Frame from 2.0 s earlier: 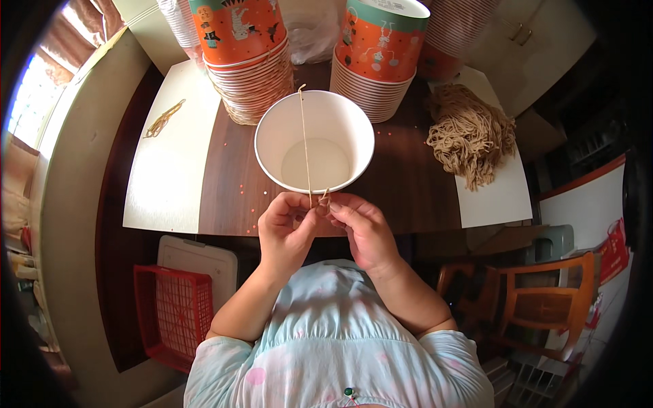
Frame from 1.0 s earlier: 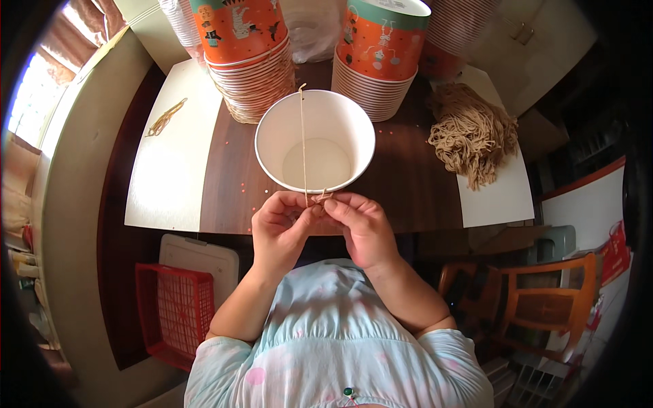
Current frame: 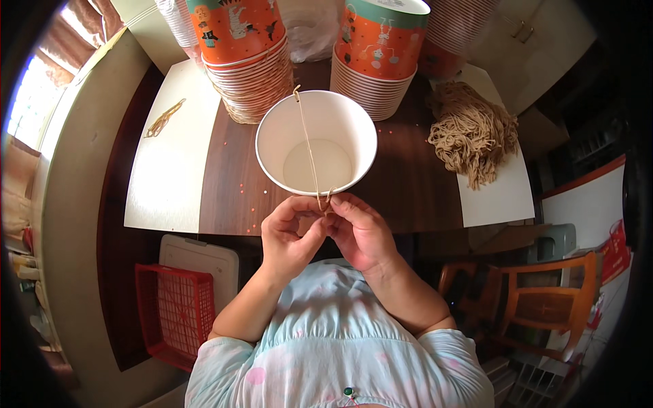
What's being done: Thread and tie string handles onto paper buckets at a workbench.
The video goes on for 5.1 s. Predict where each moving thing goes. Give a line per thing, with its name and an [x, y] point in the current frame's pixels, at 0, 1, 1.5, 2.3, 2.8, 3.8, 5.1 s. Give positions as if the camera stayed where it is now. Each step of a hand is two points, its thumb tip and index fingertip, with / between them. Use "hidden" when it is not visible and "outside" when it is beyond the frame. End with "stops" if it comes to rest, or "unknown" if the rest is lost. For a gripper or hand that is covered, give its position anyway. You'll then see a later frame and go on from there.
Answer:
orange paper bucket with white inside: [316, 144] [322, 140] [325, 143] [319, 145] [315, 145] [313, 144] [328, 170]
tan twine string: [311, 158] [310, 157] [307, 158] [309, 173] [304, 170] [293, 148] [322, 191]
left hand: [321, 217]/[321, 205] [311, 204]/[311, 198] [307, 202]/[302, 200] [309, 200]/[293, 194] [308, 201]/[294, 192] [318, 181]/[321, 167] [322, 185]/[338, 164]
right hand: [339, 198]/[327, 197] [343, 208]/[343, 196] [349, 212]/[346, 209] [352, 214]/[347, 210] [355, 210]/[349, 203] [351, 201]/[355, 186] [342, 130]/[345, 120]

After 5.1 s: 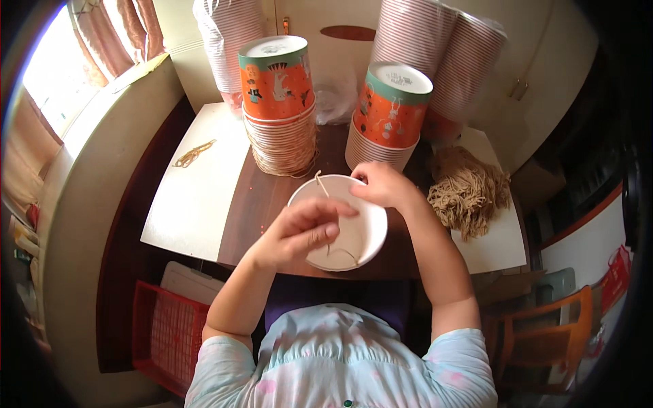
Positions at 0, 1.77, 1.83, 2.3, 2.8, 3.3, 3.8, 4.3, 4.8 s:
orange paper bucket with white inside: [338, 222] [276, 79] stops
orange paper bucket with white inside: [393, 105] [385, 104] [391, 106] [408, 68] [426, 146] [333, 191] [345, 218] [354, 217] [354, 217]
left hand: [338, 228]/[350, 214] outside/[350, 185] outside/[396, 211] outside/[456, 288] outside/[440, 292] [361, 250]/[389, 219] [354, 283]/[376, 275] [310, 234]/[334, 226] [320, 239]/[339, 236]
right hand: [352, 189]/[355, 181] [396, 102]/[405, 87] [400, 103]/[409, 87] [430, 60]/[437, 43] [453, 182]/[432, 170] [388, 230]/[375, 223] [443, 192]/[450, 185] [465, 143]/[466, 146] [448, 166]/[447, 166]

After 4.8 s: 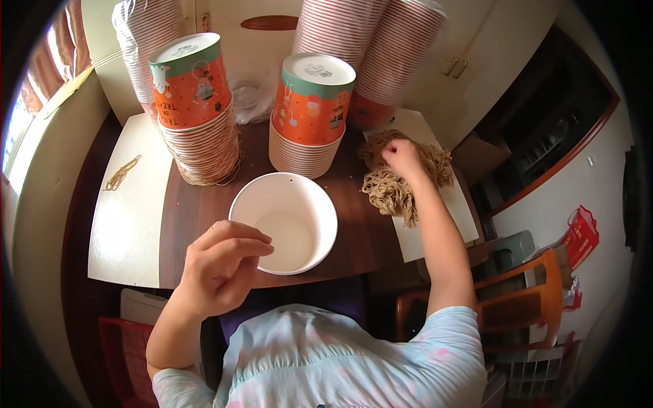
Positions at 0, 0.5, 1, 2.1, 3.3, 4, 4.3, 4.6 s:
orange paper bucket with white inside: [283, 223] [283, 223] [283, 223] [283, 223] [282, 223] [306, 241] stops
tan twine string: hidden hidden [405, 82] [327, 202] [317, 195] [283, 220] stops
left hand: [247, 256]/[265, 252] [265, 241]/[281, 237] [267, 200]/[272, 183] [315, 242]/[316, 207] [273, 179]/[270, 153] [261, 239]/[259, 214] stops
right hand: [384, 151]/[384, 151] [374, 167]/[383, 165] [405, 55]/[402, 64] [335, 201]/[342, 207] [316, 196]/[316, 197] [279, 223]/[281, 225] stops

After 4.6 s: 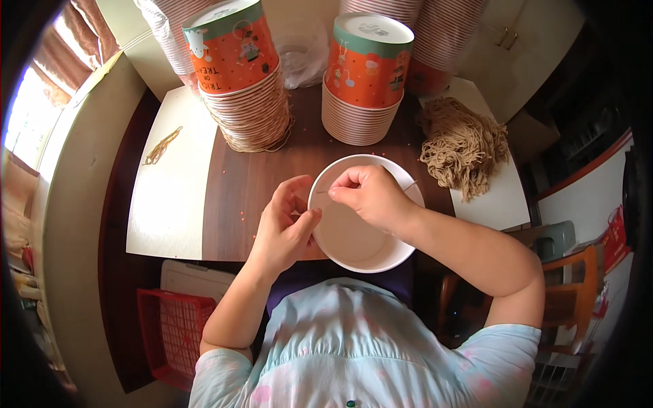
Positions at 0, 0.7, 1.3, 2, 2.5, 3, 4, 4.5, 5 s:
orange paper bucket with white inside: [365, 213] [374, 216] [385, 204] [377, 169] [376, 180] [375, 179] [376, 178] [383, 172] [371, 170]
tan twine string: [337, 190] [339, 192] [353, 215] [357, 213] [357, 228] [353, 233] [348, 235] [355, 234] [344, 219]
left hand: [318, 209]/[310, 182] [324, 210]/[319, 187] [326, 218]/[325, 217] [356, 228]/[361, 203] [342, 244]/[356, 232] [342, 250]/[352, 240] [352, 233]/[332, 202] [360, 217]/[349, 202] [342, 225]/[326, 201]
right hand: [333, 191]/[335, 197] [331, 195]/[333, 203] [345, 232]/[351, 206] [372, 218]/[371, 216] [384, 228]/[377, 212] [367, 234]/[367, 229] [362, 242]/[365, 239] [361, 248]/[363, 243] [361, 229]/[362, 219]

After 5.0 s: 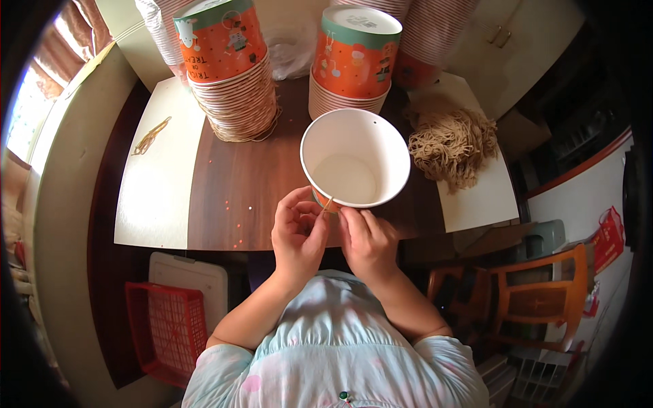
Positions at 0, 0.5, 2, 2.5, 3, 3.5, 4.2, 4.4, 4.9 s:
orange paper bucket with white inside: [354, 160] [327, 149] [320, 153] [311, 152] [312, 151] [310, 154] [322, 150] [348, 159] [344, 165]
tan twine string: [326, 208] [315, 207] [316, 209] [319, 211] [317, 212] [317, 226] [335, 227] [311, 230] [345, 182]
left hand: [325, 214]/[309, 190] [309, 211]/[297, 191] [302, 212]/[301, 208] [311, 217]/[309, 213] [310, 217]/[308, 214] [308, 243]/[308, 242] [298, 280]/[308, 267] [235, 262]/[239, 271] [338, 137]/[340, 169]
right hand: [344, 219]/[345, 209] [321, 213]/[309, 207] [340, 202]/[329, 200] [328, 207]/[319, 205] [329, 203]/[322, 201] [317, 227]/[315, 216] [361, 189]/[363, 184] [396, 187]/[395, 182] [318, 172]/[304, 142]

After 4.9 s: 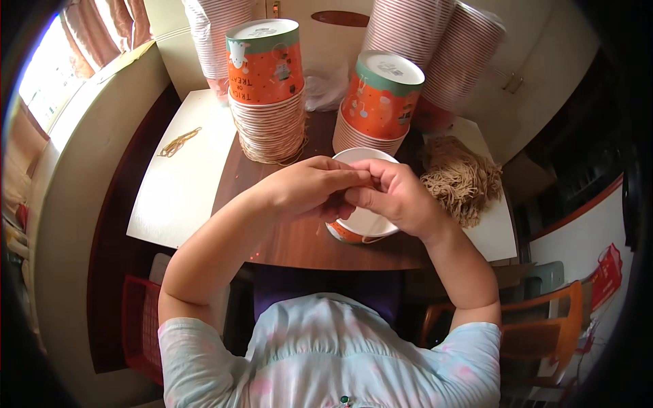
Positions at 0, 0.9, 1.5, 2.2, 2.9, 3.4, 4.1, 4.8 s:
orange paper bucket with white inside: [365, 197] [365, 197] [374, 207] [381, 214] [378, 194] [373, 195] [372, 207] [369, 213]
tan twine string: [367, 209] [387, 215] [395, 220] [389, 215] [396, 204] [392, 199] [375, 211] [375, 220]
left hand: [367, 170]/[364, 198] [354, 164]/[347, 184] [335, 205]/[329, 173] [340, 217]/[330, 186] [335, 217]/[333, 215] [336, 218]/[344, 220] [338, 234]/[342, 237] [329, 247]/[332, 244]
right hand: [347, 197]/[335, 171] [351, 172]/[342, 160] [348, 179]/[349, 183] [342, 197]/[344, 204] [342, 209]/[346, 210] [366, 241]/[369, 235] [377, 239]/[377, 229] [348, 267]/[351, 262]

